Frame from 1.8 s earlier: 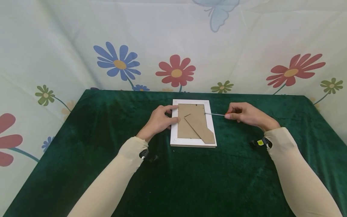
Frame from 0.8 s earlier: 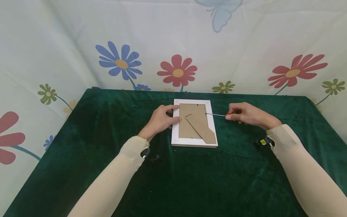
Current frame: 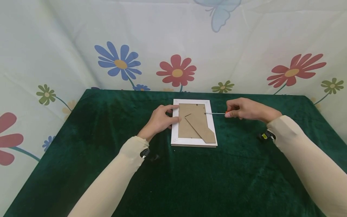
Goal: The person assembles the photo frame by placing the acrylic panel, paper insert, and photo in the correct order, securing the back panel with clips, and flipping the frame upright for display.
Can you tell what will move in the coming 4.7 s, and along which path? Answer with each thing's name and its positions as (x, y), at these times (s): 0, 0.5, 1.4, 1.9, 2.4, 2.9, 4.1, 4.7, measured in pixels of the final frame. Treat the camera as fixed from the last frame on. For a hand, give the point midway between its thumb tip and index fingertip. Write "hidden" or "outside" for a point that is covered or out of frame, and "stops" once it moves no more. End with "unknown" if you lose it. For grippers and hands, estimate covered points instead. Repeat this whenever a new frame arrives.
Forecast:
orange-handled screwdriver: (224, 113) (224, 112) (223, 111) (223, 110) (223, 111) (224, 113) (213, 121) (213, 127)
right hand: (222, 115) (223, 114) (221, 112) (221, 111) (220, 113) (221, 115) (212, 122) (213, 128)

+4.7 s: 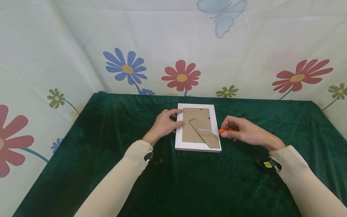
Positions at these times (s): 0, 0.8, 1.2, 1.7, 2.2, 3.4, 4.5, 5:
orange-handled screwdriver: (217, 131) (217, 140) (217, 141) (216, 140) stops
right hand: (217, 132) (215, 139) stops

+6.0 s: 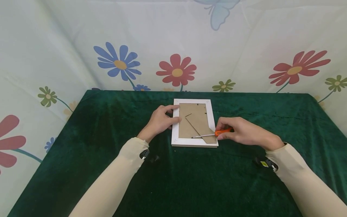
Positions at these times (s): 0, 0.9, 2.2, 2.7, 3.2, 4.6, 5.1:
orange-handled screwdriver: (214, 134) (213, 135) (214, 135) (214, 136) (214, 136) (205, 116) (199, 109)
right hand: (212, 135) (212, 136) (213, 137) (213, 138) (213, 138) (205, 119) (198, 112)

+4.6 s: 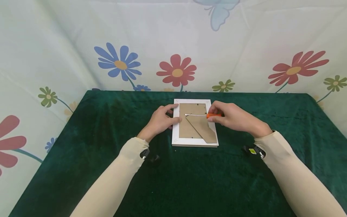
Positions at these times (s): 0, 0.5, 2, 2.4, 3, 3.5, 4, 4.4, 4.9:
orange-handled screwdriver: (205, 116) (199, 109) stops
right hand: (205, 119) (198, 112) (197, 111) stops

